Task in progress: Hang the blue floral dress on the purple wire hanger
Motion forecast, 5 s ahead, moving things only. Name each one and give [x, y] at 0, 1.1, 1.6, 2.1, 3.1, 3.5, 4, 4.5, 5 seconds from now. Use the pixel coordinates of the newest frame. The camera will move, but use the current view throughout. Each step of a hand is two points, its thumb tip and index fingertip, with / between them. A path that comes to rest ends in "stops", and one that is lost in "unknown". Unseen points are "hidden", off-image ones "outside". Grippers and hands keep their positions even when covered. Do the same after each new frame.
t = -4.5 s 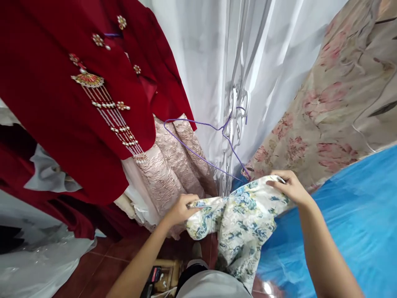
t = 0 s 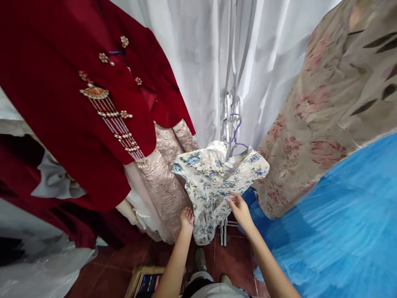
blue floral dress: [212, 186] [216, 179] [226, 184] [233, 192] [223, 188] [223, 238] [246, 250] [227, 212] [225, 182]
left hand: [187, 204]/[190, 205] [221, 193]/[223, 190] [233, 204]/[232, 208] [223, 174]/[227, 164] [180, 167]/[181, 168] [236, 208]/[236, 211] [221, 237]/[208, 242] [195, 202]/[197, 203] [193, 134]/[200, 124]
right hand: [227, 198]/[228, 194] [222, 192]/[223, 199] [233, 158]/[234, 166] [235, 162]/[236, 168] [224, 200]/[229, 208] [226, 224]/[223, 214] [285, 220]/[296, 233] [250, 158]/[258, 164] [249, 158]/[258, 164]

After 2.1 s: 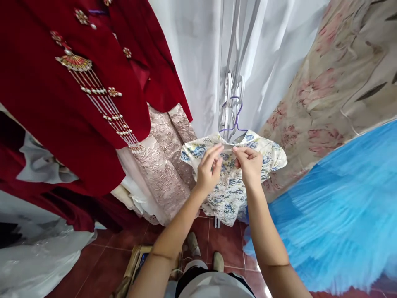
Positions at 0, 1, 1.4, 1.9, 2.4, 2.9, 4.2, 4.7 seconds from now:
blue floral dress: [230, 178] [219, 175] [218, 221] [239, 230] [223, 197] [222, 168] [221, 191] [218, 179]
purple wire hanger: [234, 135] [234, 135] [234, 135] [234, 135] [234, 135] [225, 132] hidden [226, 134]
left hand: [221, 160]/[225, 150] [176, 154]/[177, 155] [231, 194]/[231, 196] [216, 220]/[203, 224] [191, 188]/[193, 189] [189, 119]/[198, 108] unknown
right hand: [234, 148]/[234, 154] [220, 187]/[225, 194] [221, 208]/[219, 199] [278, 204]/[287, 215] [248, 144]/[255, 152] [248, 145]/[256, 151] [224, 223]/[215, 216] [221, 179]/[224, 178]

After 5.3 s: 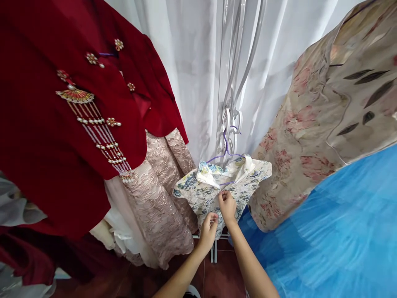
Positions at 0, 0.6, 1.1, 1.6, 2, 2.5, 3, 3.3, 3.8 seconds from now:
blue floral dress: [216, 192] [223, 206] [231, 219] [227, 210] [219, 194] [234, 215] [261, 293] [251, 249] [227, 209]
left hand: [217, 221]/[218, 220] [224, 233]/[225, 234] [234, 244]/[234, 251] [226, 170]/[229, 170] [179, 154]/[180, 155] [203, 215]/[204, 215] [249, 275]/[242, 271] [222, 230]/[220, 239] [171, 197]/[175, 197]
right hand: [220, 193]/[221, 196] [225, 231]/[226, 236] [232, 171]/[233, 177] [228, 173]/[228, 178] [219, 200]/[222, 206] [216, 238]/[216, 223] [267, 248]/[275, 252] [267, 183]/[270, 187] [243, 172]/[247, 173]

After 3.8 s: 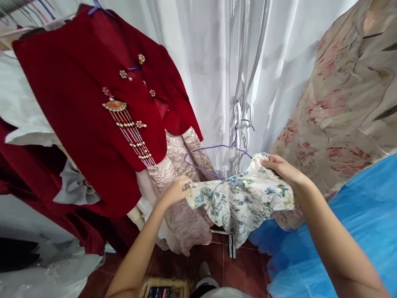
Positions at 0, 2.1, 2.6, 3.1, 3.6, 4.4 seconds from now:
blue floral dress: [241, 200] [228, 197] [228, 185] [229, 188] [237, 197] [244, 203]
left hand: [189, 188]/[192, 188] [208, 199]/[209, 202] [225, 202]/[226, 199] [227, 214]/[228, 207] [242, 213]/[241, 210] [245, 226]/[246, 230]
right hand: [256, 164]/[262, 166] [241, 212]/[238, 210] [230, 184]/[230, 191] [232, 187]/[233, 193] [240, 211]/[240, 218] [244, 165]/[244, 173]

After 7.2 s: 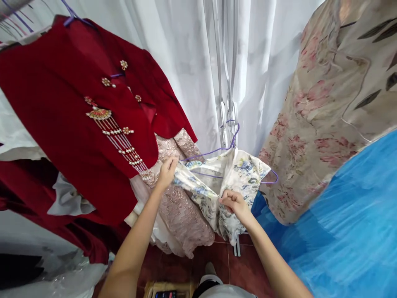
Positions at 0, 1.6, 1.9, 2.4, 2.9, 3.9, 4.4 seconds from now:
blue floral dress: [225, 187] [249, 258] [232, 250] [258, 229] [238, 216] [218, 190] [225, 194]
purple wire hanger: [225, 161] [225, 161] [225, 161] [225, 161] [225, 161] [221, 153] [223, 155]
right hand: [219, 200]/[228, 206] [268, 219]/[266, 219] [245, 241]/[242, 237] [297, 200]/[301, 205] [255, 175]/[261, 172] [246, 166]/[260, 171] [250, 162]/[251, 163]

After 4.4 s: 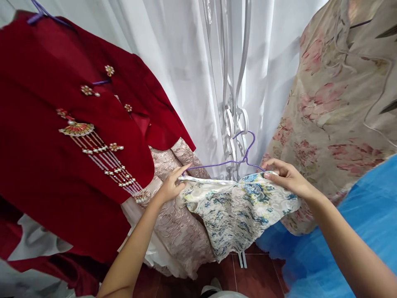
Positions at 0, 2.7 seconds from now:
right hand: [264, 175]/[263, 173] [253, 229]/[252, 223]

